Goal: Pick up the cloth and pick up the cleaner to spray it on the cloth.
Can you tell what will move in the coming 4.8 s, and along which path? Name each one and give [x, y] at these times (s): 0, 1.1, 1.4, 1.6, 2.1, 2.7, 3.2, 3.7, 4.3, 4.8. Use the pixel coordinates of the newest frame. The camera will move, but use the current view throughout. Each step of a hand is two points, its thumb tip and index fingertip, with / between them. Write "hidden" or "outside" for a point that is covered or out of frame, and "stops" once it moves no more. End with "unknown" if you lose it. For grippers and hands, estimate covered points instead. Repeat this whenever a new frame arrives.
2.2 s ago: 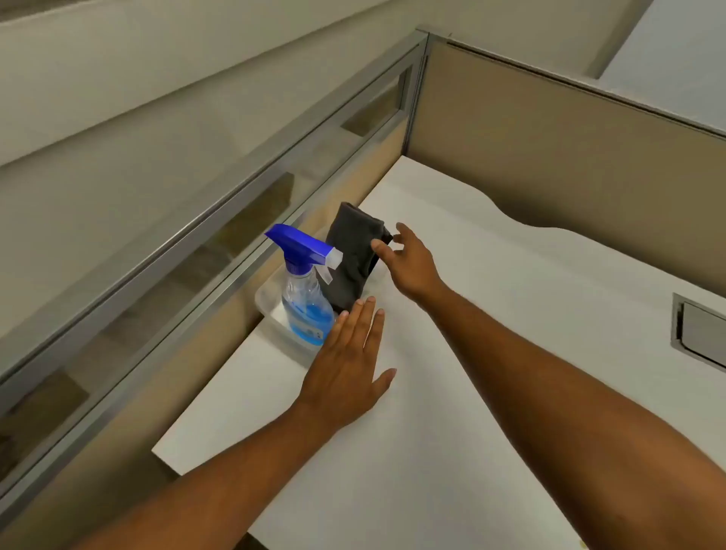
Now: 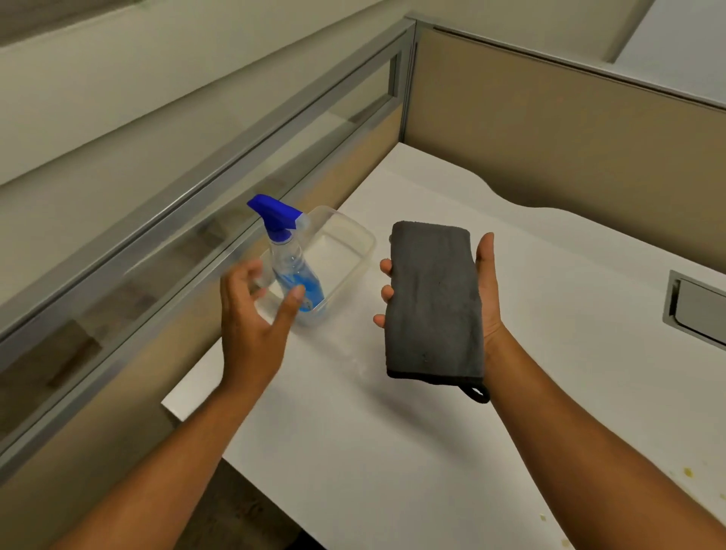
folded dark grey cloth: [433, 304] [439, 301] [462, 302] [475, 306] [485, 309] [495, 307] [486, 304] [480, 313] [476, 365] [510, 420]
spray bottle of blue cleaner: [289, 260] [302, 209] [358, 261] [376, 300] [381, 339] [424, 362] [382, 381] [366, 350] [285, 217] [293, 248]
left hand: [298, 287]/[262, 261] [354, 190]/[353, 154] [422, 223]/[413, 198] [448, 275]/[428, 270] [485, 283]/[451, 291] [513, 321]/[477, 325] [478, 318]/[447, 336] [433, 289]/[417, 296] [308, 155]/[299, 167] [322, 193]/[299, 197]
right hand: [474, 237]/[385, 254] [489, 232]/[393, 244] [522, 238]/[426, 241] [535, 239]/[445, 238] [543, 246]/[474, 246] [556, 246]/[467, 243] [555, 246]/[459, 242] [543, 255]/[454, 252] [540, 303]/[445, 299] [557, 365]/[483, 351]

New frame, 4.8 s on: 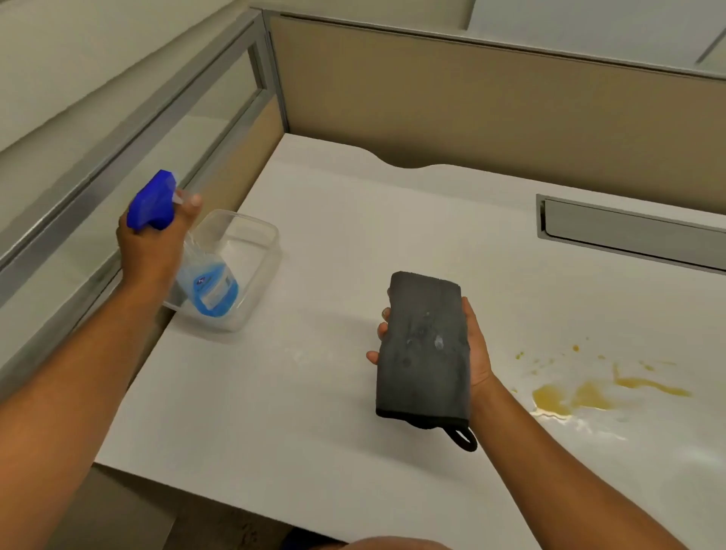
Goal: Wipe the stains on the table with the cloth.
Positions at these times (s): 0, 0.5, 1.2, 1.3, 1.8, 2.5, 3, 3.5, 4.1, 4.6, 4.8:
folded dark grey cloth: [425, 349] [584, 458] [687, 422] [684, 420] [701, 420] outside [660, 440] [679, 375] [674, 462] [610, 381] [652, 465]
spray bottle of blue cleaner: [188, 255] [273, 305] stops
left hand: [196, 191]/[179, 202] [361, 341]/[340, 321] [484, 457]/[450, 356] stops
right hand: [450, 291]/[391, 299] [627, 413]/[557, 405] [654, 389]/[674, 372] [643, 389]/[663, 370] [668, 398]/[679, 371] [693, 402]/[707, 377] [622, 427]/[629, 392] [647, 356]/[659, 333] [640, 457]/[634, 418] [579, 377]/[580, 345] [617, 465]/[609, 424]

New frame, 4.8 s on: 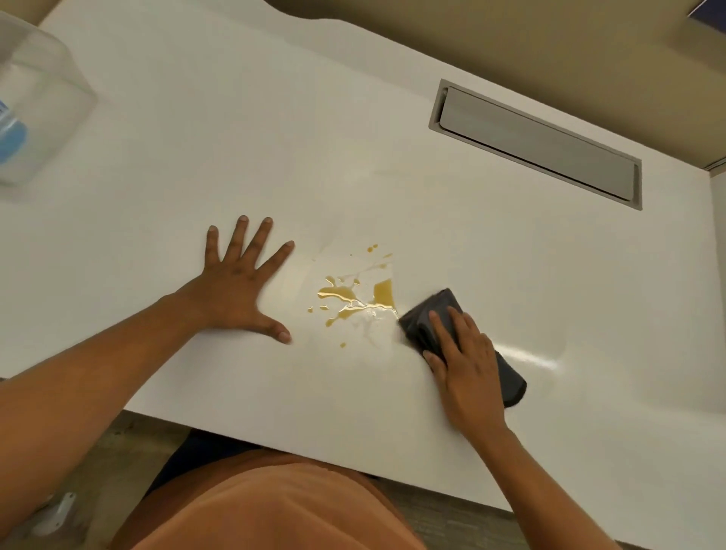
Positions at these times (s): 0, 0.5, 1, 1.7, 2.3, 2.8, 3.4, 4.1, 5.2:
folded dark grey cloth: [461, 350] [450, 250] [456, 329] [369, 366] [449, 367] [376, 377] [433, 377] [421, 346] [524, 318]
left hand: [294, 337]/[288, 237] [293, 337]/[287, 237] [294, 335]/[288, 237] [277, 353]/[284, 240] [279, 351]/[286, 243] stops
right hand: [432, 350]/[436, 315] [424, 240]/[434, 212] [431, 322]/[436, 289] [339, 360]/[349, 322] [421, 350]/[439, 320] [347, 369]/[359, 332] [402, 378]/[410, 340] [391, 348]/[395, 310] [494, 306]/[502, 279]

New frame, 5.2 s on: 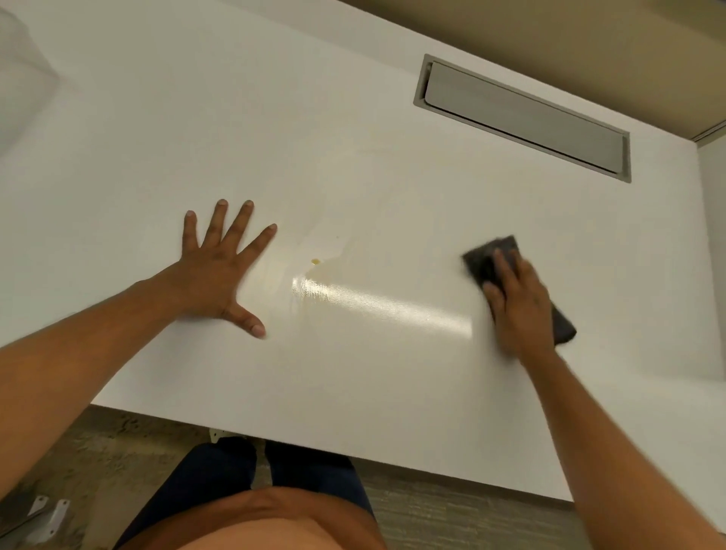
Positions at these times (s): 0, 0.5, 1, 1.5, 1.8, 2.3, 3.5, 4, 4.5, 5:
folded dark grey cloth: [517, 294] [416, 361] [377, 216] [375, 242] [331, 231] [349, 206] [328, 354] [435, 277] [504, 361] [379, 202]
left hand: [271, 336]/[270, 222] [271, 337]/[270, 223] [270, 335]/[269, 221] [269, 334]/[254, 217] [261, 336]/[241, 217] [246, 339]/[237, 219] [244, 342]/[237, 220] [244, 346]/[240, 223] [243, 345]/[238, 222] [248, 340]/[236, 219]
right hand: [487, 284]/[494, 256] [383, 368]/[383, 328] [345, 219]/[346, 185] [344, 245]/[343, 211] [299, 243]/[292, 206] [318, 207]/[319, 175] [297, 359]/[300, 316] [410, 263]/[426, 234] [479, 338]/[493, 308] [350, 196]/[360, 165]

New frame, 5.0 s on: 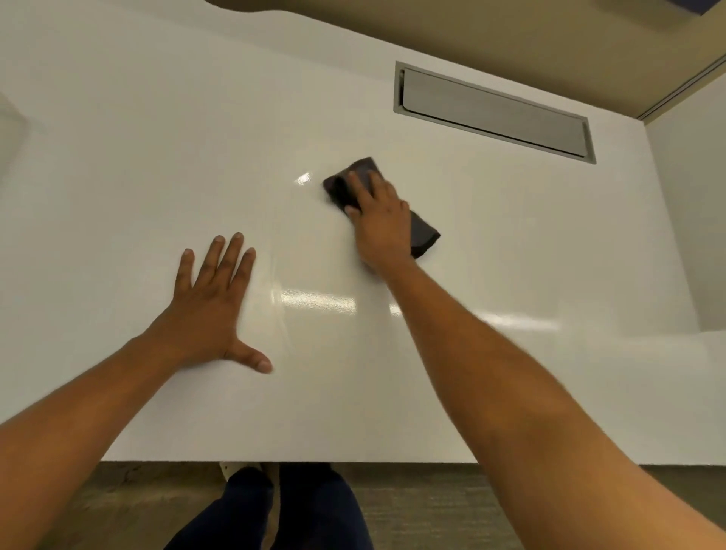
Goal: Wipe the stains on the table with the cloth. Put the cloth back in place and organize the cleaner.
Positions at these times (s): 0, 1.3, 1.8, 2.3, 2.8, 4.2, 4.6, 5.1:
folded dark grey cloth: [380, 211] [474, 323] [382, 375] [390, 374] [360, 340] outside outside outside
left hand: [281, 368]/[245, 247] [277, 372]/[250, 250] [275, 376]/[248, 250] [275, 368]/[247, 255] [288, 333]/[296, 336] outside outside [6, 116]/outside
right hand: [352, 209]/[356, 177] [451, 306]/[465, 277] [417, 383]/[409, 365] [388, 401]/[397, 395] [383, 357]/[370, 357] outside outside outside

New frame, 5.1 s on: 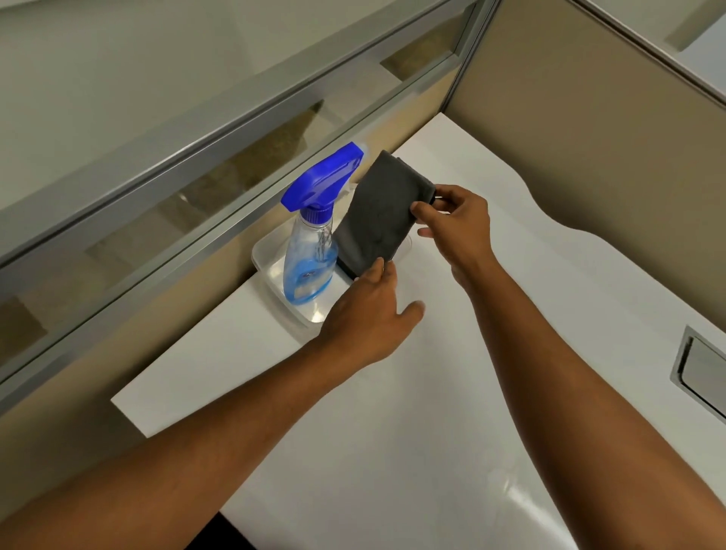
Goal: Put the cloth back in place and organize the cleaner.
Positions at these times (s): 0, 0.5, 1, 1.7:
spray bottle of blue cleaner: [313, 232] [313, 232] [324, 216] [317, 237]
left hand: [419, 302]/[390, 261] [385, 311]/[376, 275] [342, 233]/[302, 215] [312, 244]/[312, 207]
right hand: [413, 200]/[427, 188] [408, 215]/[429, 201] [405, 218]/[428, 205] [397, 214]/[417, 199]

